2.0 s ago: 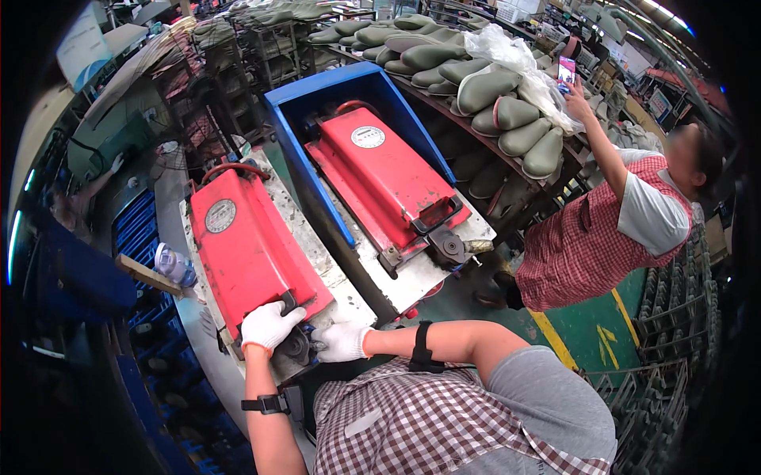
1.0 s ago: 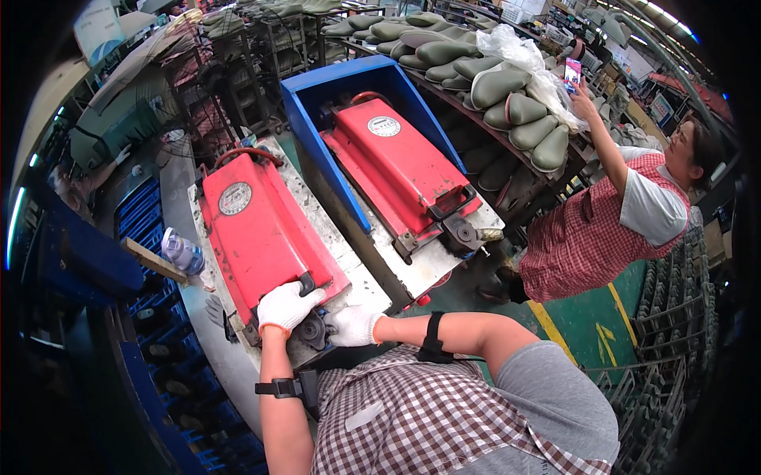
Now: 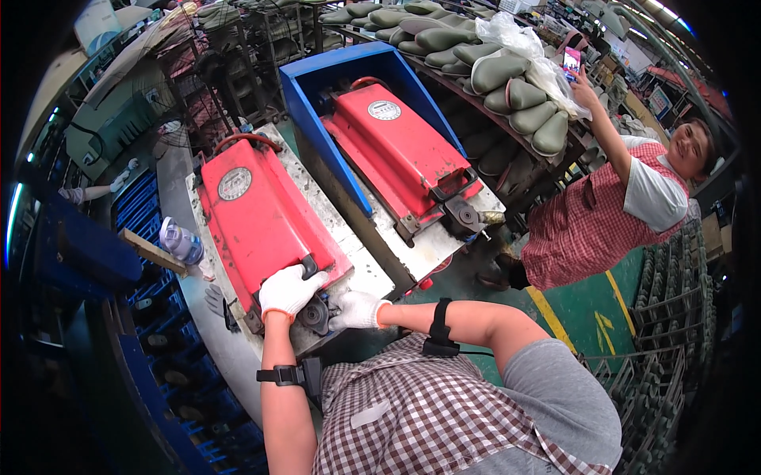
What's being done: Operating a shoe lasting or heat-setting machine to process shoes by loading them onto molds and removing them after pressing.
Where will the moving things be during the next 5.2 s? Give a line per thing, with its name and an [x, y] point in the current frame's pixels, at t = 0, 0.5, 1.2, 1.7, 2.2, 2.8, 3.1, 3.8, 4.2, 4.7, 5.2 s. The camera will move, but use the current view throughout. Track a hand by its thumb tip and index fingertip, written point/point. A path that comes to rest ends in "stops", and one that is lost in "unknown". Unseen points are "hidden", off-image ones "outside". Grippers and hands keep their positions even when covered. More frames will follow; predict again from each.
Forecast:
red press lid with dull round label: [265, 216] [266, 218] [258, 226] [247, 234] [253, 232] [242, 229] [216, 234] [178, 205] stops
metal cam latch with taped lever: [315, 315] [316, 314] [321, 318] [314, 325] [317, 322] [310, 322] [296, 333] [296, 333] [296, 333] [300, 338] [303, 342]
black shoe on green last: hidden hidden hidden hidden hidden hidden hidden [295, 246] [321, 311] [282, 331] [244, 412]
left hand: [325, 276]/[307, 279] [324, 275]/[306, 279] [329, 276]/[309, 282] [328, 268]/[310, 274] [328, 271]/[310, 278] [312, 257]/[293, 265] [264, 197]/[239, 179] [234, 310]/[205, 292] [230, 294]/[268, 269] [216, 336]/[235, 311] [230, 415]/[234, 414]
right hand: [331, 327]/[334, 314] [332, 327]/[335, 315] [332, 323]/[340, 316] [339, 344]/[354, 354] [329, 351]/[345, 366] [327, 364]/[342, 366] [308, 298]/[310, 300] [325, 237]/[303, 232] [393, 301]/[349, 294] [358, 309]/[318, 302] [309, 325]/[298, 311]

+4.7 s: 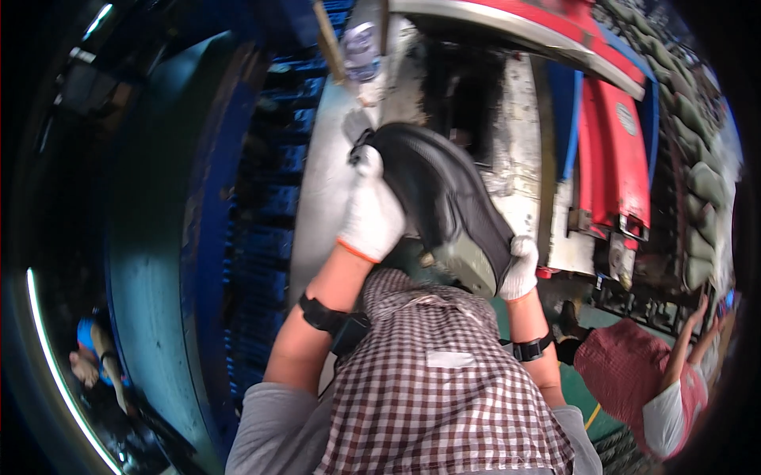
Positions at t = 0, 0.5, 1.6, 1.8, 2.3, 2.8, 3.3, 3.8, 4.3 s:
red press lid with dull round label: [535, 24] [535, 24] [535, 24] [535, 24] [535, 24] [535, 24] [520, 22] [507, 76] [479, 100]
metal cam latch with taped lever: [454, 224] [444, 228] [465, 228] [469, 228] [475, 206] [475, 206] [475, 206] [475, 206] [497, 226]
black shoe on green last: [438, 202] [294, 236] hidden hidden hidden hidden hidden hidden hidden
black shoe on green last: hidden hidden hidden hidden [333, 213] [475, 90] [468, 93] hidden hidden
left hand: [372, 149]/[407, 144] [278, 228]/[283, 230] [263, 271]/[272, 269] [257, 286]/[269, 280] [314, 257]/[336, 225] [426, 1]/outside outside [550, 132]/[517, 125] [490, 187]/[475, 175]
right hand: [517, 246]/[481, 206] [451, 216]/[454, 196] [445, 216]/[447, 199] [446, 214]/[448, 202] [366, 252]/[372, 196] [454, 115]/[472, 86] [448, 129]/[464, 98] [526, 213]/[520, 222] [424, 223]/[401, 225]

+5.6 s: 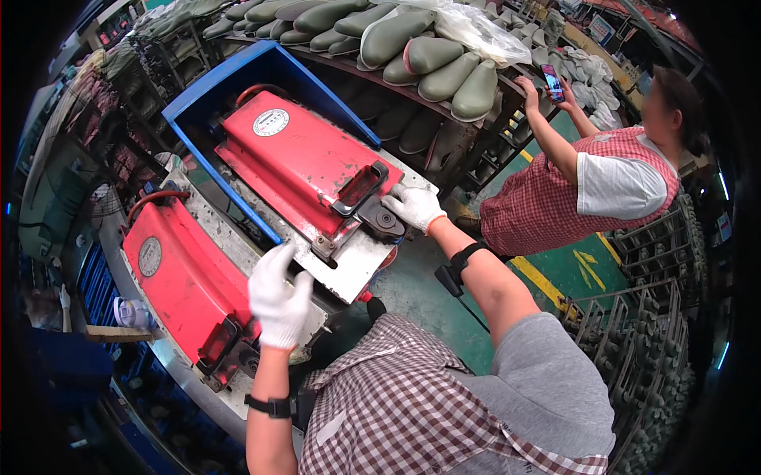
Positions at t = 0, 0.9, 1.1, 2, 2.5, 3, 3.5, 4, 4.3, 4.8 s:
red press lid with white round label: [303, 160] [306, 160] [306, 146] [293, 46] stops
black shoe on green last: hidden hidden hidden [320, 196] [220, 402] [218, 448] [233, 467] outside [218, 472] [218, 472]
left hand: [300, 275]/[290, 249] [348, 232]/[353, 193] [345, 211]/[346, 167] [215, 228]/[195, 210] [174, 399]/[178, 365] [204, 451]/[198, 419] [248, 467]/[245, 459] outside [251, 462]/outside [225, 369]/[209, 357]
right hand: [386, 199]/[395, 198] [387, 258]/[391, 233] [369, 239]/[366, 227] [343, 182]/[327, 178] [283, 339]/[266, 348] [251, 382]/[250, 389] [257, 390]/[238, 382] [280, 355]/[257, 348] [277, 356]/[255, 349] [270, 364]/[253, 353]

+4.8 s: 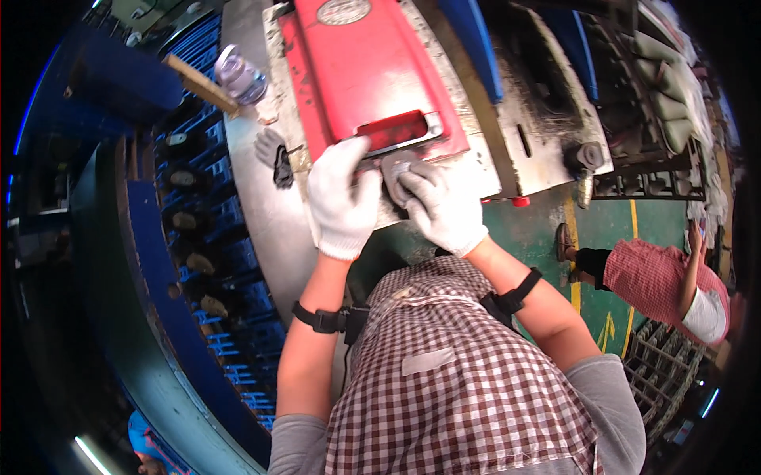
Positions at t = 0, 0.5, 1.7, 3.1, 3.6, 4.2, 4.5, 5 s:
red press lid with dull round label: [369, 71] [373, 64] [373, 62] [371, 91] stops
metal cam latch with taped lever: [404, 178] [406, 188] [397, 187] [428, 176] [434, 174] [398, 185] stops
black shoe on green last: hidden hidden hidden [250, 358] [252, 370] [287, 252] [476, 128] [539, 58]
left hand: [363, 171]/[361, 142] [410, 145]/[394, 141] [407, 142]/[391, 135] [238, 366]/[247, 357] [237, 372]/[244, 365] [306, 326]/[300, 260] [465, 204]/[429, 151] [587, 25]/outside
right hand: [414, 200]/[409, 175] [423, 192]/[437, 192] [414, 193]/[431, 189] [448, 183]/[451, 179] [455, 184]/[454, 179] [434, 221]/[420, 177] [535, 172]/[499, 120] [536, 74]/[543, 51]

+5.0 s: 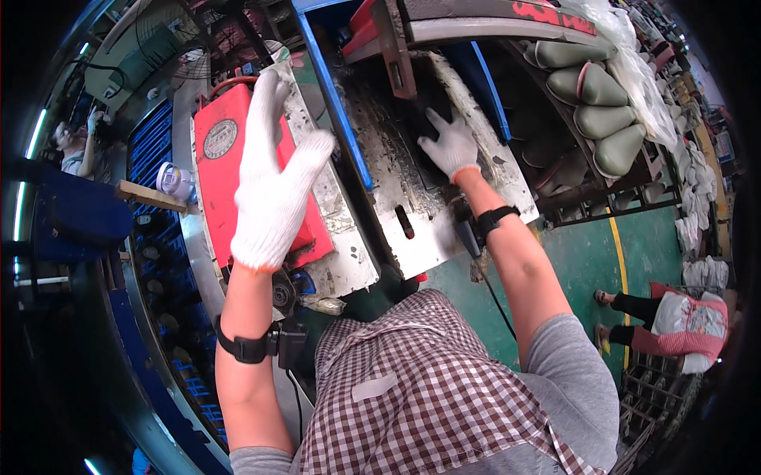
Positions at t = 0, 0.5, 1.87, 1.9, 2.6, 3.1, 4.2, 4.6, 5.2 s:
red press lid with dull round label: [238, 172] [238, 172] [238, 172] [238, 172] [248, 184] [252, 183] [258, 186] [253, 181] [249, 176]
red press lid with white round label: [464, 18] [491, 16] [430, 111] stops
left hand: [328, 135]/[270, 79] outside [398, 224]/[410, 198] [380, 227]/[388, 203] [300, 260]/[284, 250] [304, 256]/[288, 249] [307, 249]/[296, 240] stops
right hand: [424, 139]/[430, 108] [427, 138]/[436, 112] [489, 252]/[482, 259] [470, 261]/[467, 269] [308, 303]/[313, 285] [308, 301]/[317, 287] [314, 296]/[327, 276] stops

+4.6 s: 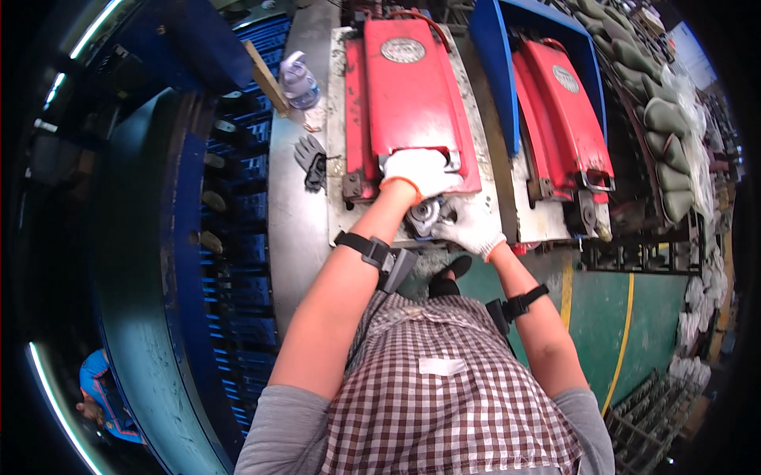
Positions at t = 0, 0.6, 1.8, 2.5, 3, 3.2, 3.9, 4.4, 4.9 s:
red press lid with dull round label: [410, 101] [407, 95] [409, 93] [398, 99] [407, 87] [418, 55] [413, 7] stops
black shoe on green last: hidden hidden hidden hidden hidden hidden [435, 149] [429, 233] [327, 224]
left hand: [460, 180]/[436, 173] [458, 178]/[434, 171] [455, 176]/[435, 171] [452, 178]/[431, 174] [459, 155]/[440, 148] [470, 85]/[467, 35] [335, 145]/[325, 111] [351, 179]/[385, 169] [290, 235]/[323, 216]
right hand: [435, 230]/[446, 215] [435, 227]/[445, 213] [436, 226]/[444, 214] [394, 268]/[394, 281] [413, 243]/[418, 254] [431, 172]/[430, 163] [489, 183]/[463, 158] [502, 254]/[465, 232] [371, 238]/[357, 209]

